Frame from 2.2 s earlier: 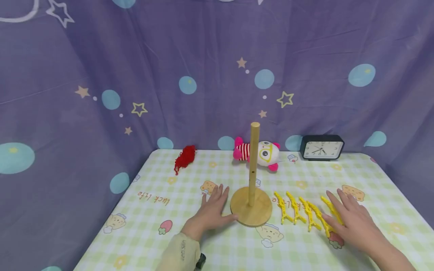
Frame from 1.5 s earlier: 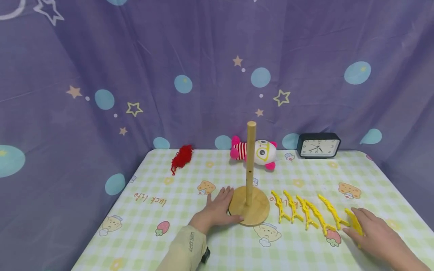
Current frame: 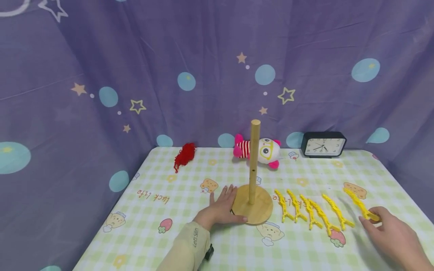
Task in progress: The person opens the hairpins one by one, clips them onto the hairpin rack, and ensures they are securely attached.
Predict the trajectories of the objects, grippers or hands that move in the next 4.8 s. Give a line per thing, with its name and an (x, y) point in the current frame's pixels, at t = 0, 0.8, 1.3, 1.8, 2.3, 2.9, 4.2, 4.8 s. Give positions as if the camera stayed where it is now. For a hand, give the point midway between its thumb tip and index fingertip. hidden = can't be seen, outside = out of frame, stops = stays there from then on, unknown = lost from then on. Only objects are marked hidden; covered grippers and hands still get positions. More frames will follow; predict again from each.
yellow hairpin: (361, 205) (333, 191) (317, 194) (299, 194) (289, 194) (273, 193) (258, 202) (258, 204)
right hand: (361, 217) (338, 197) (324, 196) (308, 195) (296, 193) (277, 191) (262, 201) (267, 200)

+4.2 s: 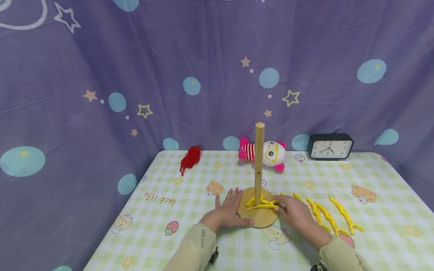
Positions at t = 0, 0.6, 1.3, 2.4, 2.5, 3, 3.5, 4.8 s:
yellow hairpin: (344, 215) (344, 215) (344, 215) (344, 215) (344, 215) (343, 215) (342, 207) (286, 198)
right hand: (268, 204) (273, 202) (318, 210) (345, 230) (345, 230) (344, 231) (339, 212) (290, 200)

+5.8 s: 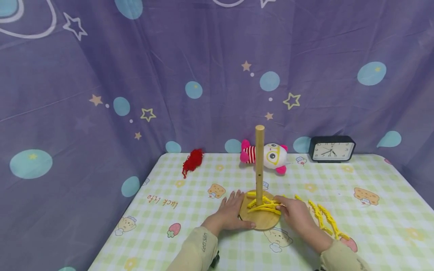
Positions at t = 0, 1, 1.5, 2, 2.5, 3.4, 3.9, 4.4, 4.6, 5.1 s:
yellow hairpin: (331, 221) (331, 221) (331, 221) (331, 221) (332, 221) (314, 201) (294, 195) (283, 196) (276, 197) (265, 201)
right hand: (270, 201) (289, 206) (317, 215) (327, 230) (330, 238) (320, 210) (300, 201) (288, 197) (283, 197) (270, 197)

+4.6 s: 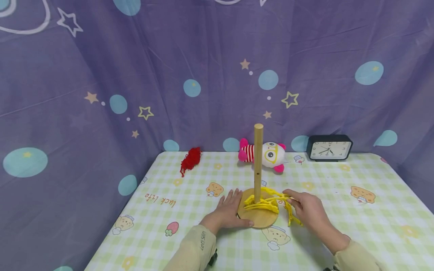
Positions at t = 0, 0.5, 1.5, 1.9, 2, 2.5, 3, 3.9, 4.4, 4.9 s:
yellow hairpin: (274, 196) (263, 200) stops
yellow hairpin: (316, 215) (316, 215) (316, 215) (316, 215) (316, 215) (316, 215) (319, 211) (306, 197) (294, 193) (275, 194)
right hand: (281, 196) (268, 196) (286, 202) (304, 210) (306, 213) (311, 227) (314, 224) (310, 202) (301, 194) (280, 194)

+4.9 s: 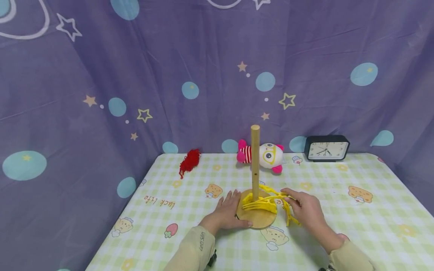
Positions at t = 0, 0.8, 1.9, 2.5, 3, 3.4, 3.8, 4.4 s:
yellow hairpin: (273, 195) (260, 200) stops
yellow hairpin: (299, 209) (299, 209) (299, 209) (299, 209) (299, 205) (296, 193) (291, 189) (277, 191)
right hand: (278, 195) (269, 195) (294, 221) (295, 223) (297, 215) (300, 201) (300, 192) (287, 191)

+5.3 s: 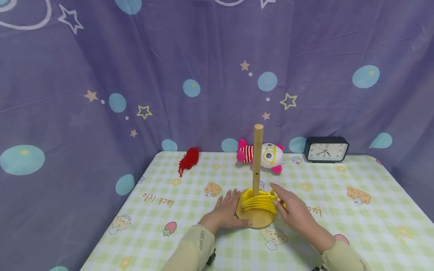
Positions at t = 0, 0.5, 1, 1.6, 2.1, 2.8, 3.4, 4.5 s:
yellow hairpin: (287, 210) (287, 210) (287, 210) (287, 210) (286, 207) (291, 193) (290, 185) hidden
right hand: (267, 193) (283, 201) (283, 220) (283, 225) (286, 220) (297, 196) (302, 188) unknown

